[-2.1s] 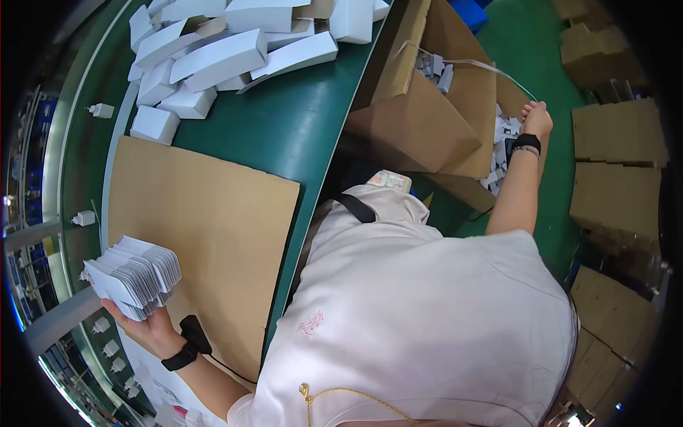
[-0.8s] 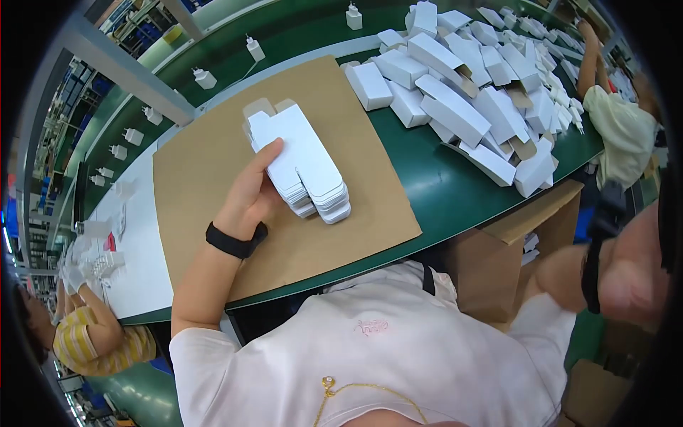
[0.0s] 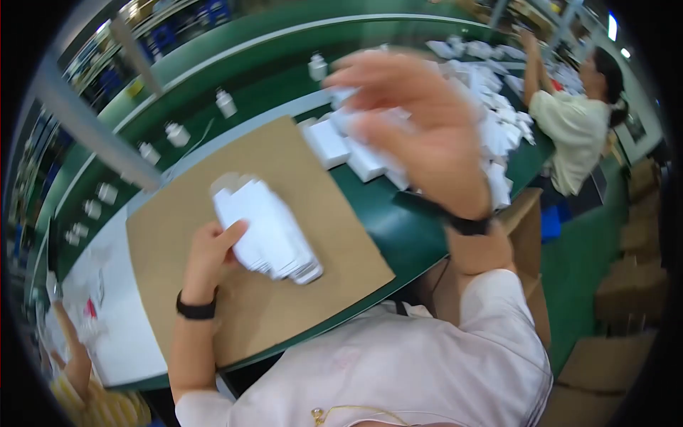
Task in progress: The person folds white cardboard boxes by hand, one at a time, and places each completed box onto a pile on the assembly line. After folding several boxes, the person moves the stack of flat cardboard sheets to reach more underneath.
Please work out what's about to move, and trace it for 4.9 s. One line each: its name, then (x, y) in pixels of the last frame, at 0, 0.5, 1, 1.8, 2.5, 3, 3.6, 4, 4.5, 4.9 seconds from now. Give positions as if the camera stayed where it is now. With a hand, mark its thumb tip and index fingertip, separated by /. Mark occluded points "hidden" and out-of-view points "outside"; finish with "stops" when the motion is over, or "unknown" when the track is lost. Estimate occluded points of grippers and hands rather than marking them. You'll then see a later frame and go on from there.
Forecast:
stack of flat white box blanks: (267, 230) (281, 249) (281, 249) (281, 249) (277, 241) (254, 257) (261, 231) (247, 230) (259, 221) (261, 269)
white cardboard box: hidden (211, 203) (215, 146) (209, 153) (289, 224) (276, 229) (247, 207) (224, 169) (232, 144) (245, 174)
left hand: (243, 222)/(239, 239) (205, 211)/(199, 215) (224, 175)/(206, 158) (197, 167)/(196, 157) (250, 220)/(262, 225) (246, 230)/(253, 205) (249, 255)/(243, 229) (217, 201)/(218, 201) (229, 156)/(227, 171) (242, 202)/(235, 198)
right hand: (379, 125)/(359, 67) (214, 180)/(201, 142) (217, 166)/(214, 137) (206, 124)/(213, 72) (276, 210)/(281, 186) (262, 211)/(255, 200) (309, 245)/(272, 234) (268, 198)/(259, 177) (244, 140)/(252, 122) (254, 175)/(252, 152)

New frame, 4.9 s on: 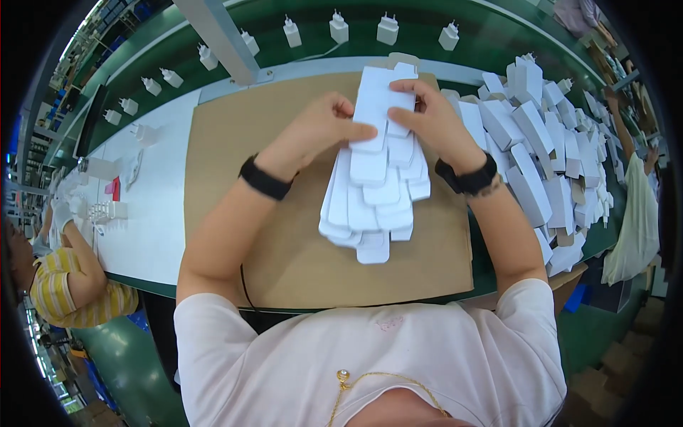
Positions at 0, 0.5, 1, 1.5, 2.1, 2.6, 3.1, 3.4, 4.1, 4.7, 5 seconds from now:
white cardboard box: (384, 105) (384, 134) (390, 130) (413, 26) (374, 25) (323, 69) (316, 68) (336, 38) (372, 10) outside outside
white cardboard box: hidden hidden hidden hidden hidden hidden hidden hidden (343, 84) (333, 28) (334, 52)
left hand: (373, 131)/(358, 122) (376, 131)/(354, 125) (370, 113)/(359, 113) (346, 69)/(336, 66) (398, 74)/outside (363, 68)/(329, 22) (365, 94)/(315, 17) (343, 74)/(295, 23) (347, 83)/(324, 80) (342, 68)/(314, 70) (357, 89)/(322, 48)
right hand: (395, 110)/(397, 86) (411, 144)/(404, 108) (428, 101)/(424, 76) (385, 49)/(390, 1) (385, 30)/(391, 6) (380, 42)/(360, 16) (380, 49)/(353, 21) (391, 40)/(385, 1) (401, 30)/(398, 2) (344, 50)/(355, 12) (351, 66)/(364, 48)

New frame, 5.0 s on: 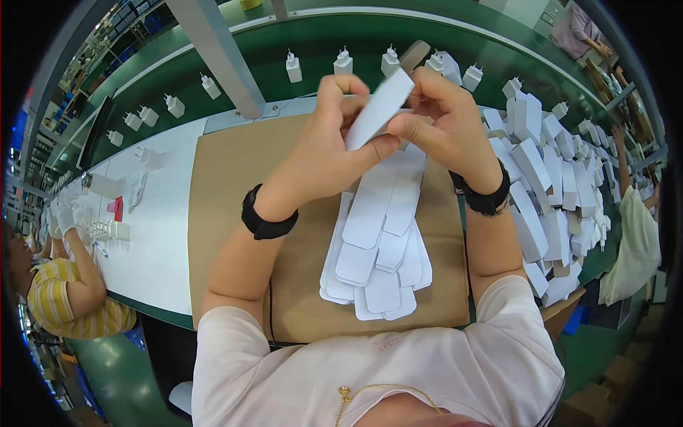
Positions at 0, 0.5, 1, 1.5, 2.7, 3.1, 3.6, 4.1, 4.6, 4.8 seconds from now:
white cardboard box: (381, 109) (369, 140) (354, 139) (424, 37) (409, 69) stops
white cardboard box: hidden hidden hidden (370, 198) (338, 130) (324, 146) (311, 156) (435, 31) (390, 74) (390, 74)
white cardboard box: hidden hidden hidden hidden hidden hidden hidden (356, 231) (337, 168) (324, 178)
left hand: (395, 142)/(365, 99) (385, 123)/(362, 75) (382, 148)/(344, 69) (362, 148)/(322, 117) (367, 141)/(322, 61) (350, 121)/(328, 81) (354, 150)/(316, 84) (355, 178)/(322, 128) (326, 132)/(308, 140) (300, 109)/(281, 124)
right hand: (391, 120)/(401, 103) (407, 93)/(388, 88) (398, 101)/(382, 77) (447, 59)/(461, 23) (360, 105)/(370, 86) (367, 111)/(359, 80) (370, 105)/(356, 85) (460, 49)/(468, 34) (371, 133)/(359, 100) (319, 161)/(306, 116)

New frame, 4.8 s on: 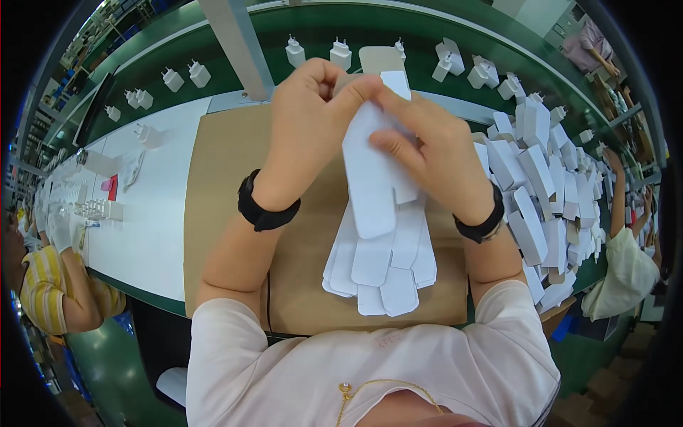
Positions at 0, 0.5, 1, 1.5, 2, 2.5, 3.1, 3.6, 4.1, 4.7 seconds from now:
white cardboard box: (379, 155) (404, 113) (380, 138) (373, 140) (388, 111) (461, 76) stops
white cardboard box: hidden hidden hidden hidden (381, 220) (379, 204) (350, 147) (373, 129) (374, 151) (362, 149)
left hand: (377, 82)/(351, 93) (423, 156)/(385, 69) (405, 113)/(377, 63) (404, 135)/(372, 68) (393, 119)/(352, 66) (378, 170)/(354, 154) (357, 75)/(340, 87) (414, 165)/(387, 63) (405, 123)/(375, 81) (398, 158)/(358, 72)
right hand: (384, 135)/(380, 90) (404, 132)/(426, 110) (428, 101)/(409, 89) (427, 95)/(408, 71) (428, 97)/(427, 67) (502, 61)/(508, 45) (359, 150)/(357, 92) (398, 123)/(411, 115) (412, 105)/(400, 104) (410, 122)/(386, 81)

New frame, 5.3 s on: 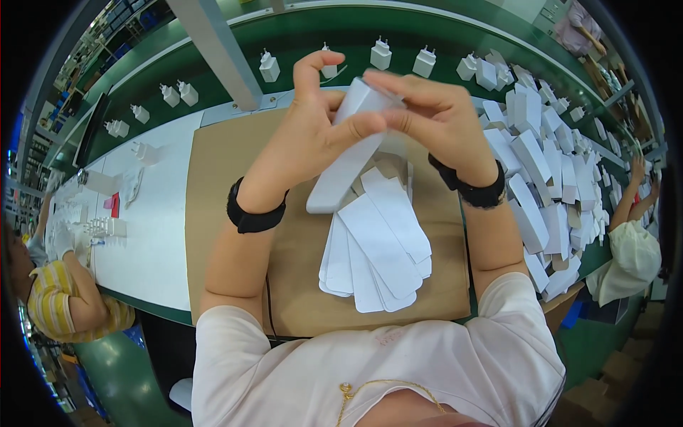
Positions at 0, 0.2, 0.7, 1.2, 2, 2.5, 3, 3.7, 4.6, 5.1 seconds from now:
stack of flat white box blanks: (376, 235) (376, 235) (376, 235) (376, 235) (376, 235) (376, 235) (376, 235) (351, 247) (341, 275) (341, 275)
white cardboard box: (352, 139) (475, 33) (474, 69) (474, 69) (474, 69) (474, 69) (474, 69) hidden hidden hidden
white cardboard box: (383, 224) (383, 224) (378, 180) (373, 116) (366, 137) (345, 147) (328, 155) (433, 92) stops
white cardboard box: hidden hidden hidden hidden hidden hidden hidden hidden (330, 195) (325, 144)
left hand: (385, 125)/(335, 62) (376, 162)/(355, 120) (367, 126)/(348, 129) (395, 145)/(392, 85) (384, 133)/(350, 56) (371, 136)/(343, 63) (368, 151)/(335, 67) (365, 186)/(346, 161) (334, 133)/(320, 145) (310, 109)/(297, 108)
right hand: (387, 119)/(372, 82) (484, 50)/(500, 28) (398, 144)/(379, 109) (391, 106)/(385, 61) (404, 95)/(391, 82) (402, 108)/(385, 66) (390, 102)/(366, 83) (456, 54)/(462, 30) (380, 174)/(371, 134) (363, 107)/(383, 47)

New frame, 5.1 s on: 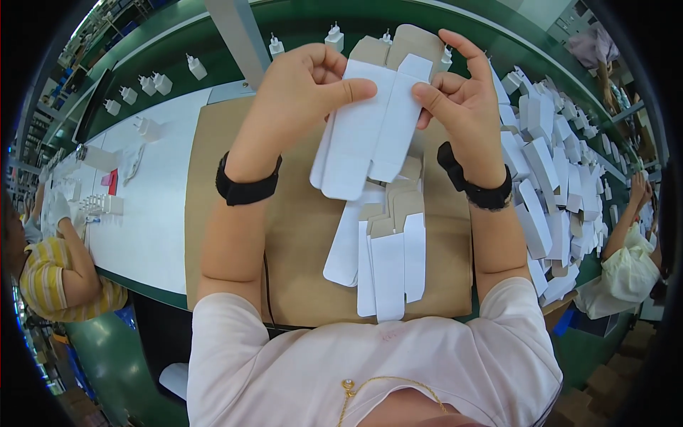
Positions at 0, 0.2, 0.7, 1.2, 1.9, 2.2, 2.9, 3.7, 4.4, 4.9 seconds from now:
white cardboard box: (374, 117) (388, 128) (368, 158) (363, 144) (357, 137) (345, 133) (415, 38) (446, 24) stops
white cardboard box: hidden hidden hidden (321, 146) (321, 146) (321, 146) (321, 146) (322, 131) (322, 84) (296, 138)
left hand: (364, 81)/(346, 80) (361, 89)/(350, 92) (355, 106)/(341, 110) (357, 84)/(340, 89) (396, 103)/(370, 50) (386, 99)/(346, 53) (353, 108)/(317, 58) (329, 142)/(307, 124) (342, 111)/(334, 100) (365, 123)/(334, 51)
right hand: (418, 87)/(438, 37) (428, 84)/(438, 38) (404, 114)/(399, 82) (373, 126)/(375, 77) (406, 87)/(399, 80) (415, 81)/(395, 61) (452, 49)/(468, 14) (445, 54)/(448, 37) (350, 106)/(357, 64) (369, 88)/(363, 75)

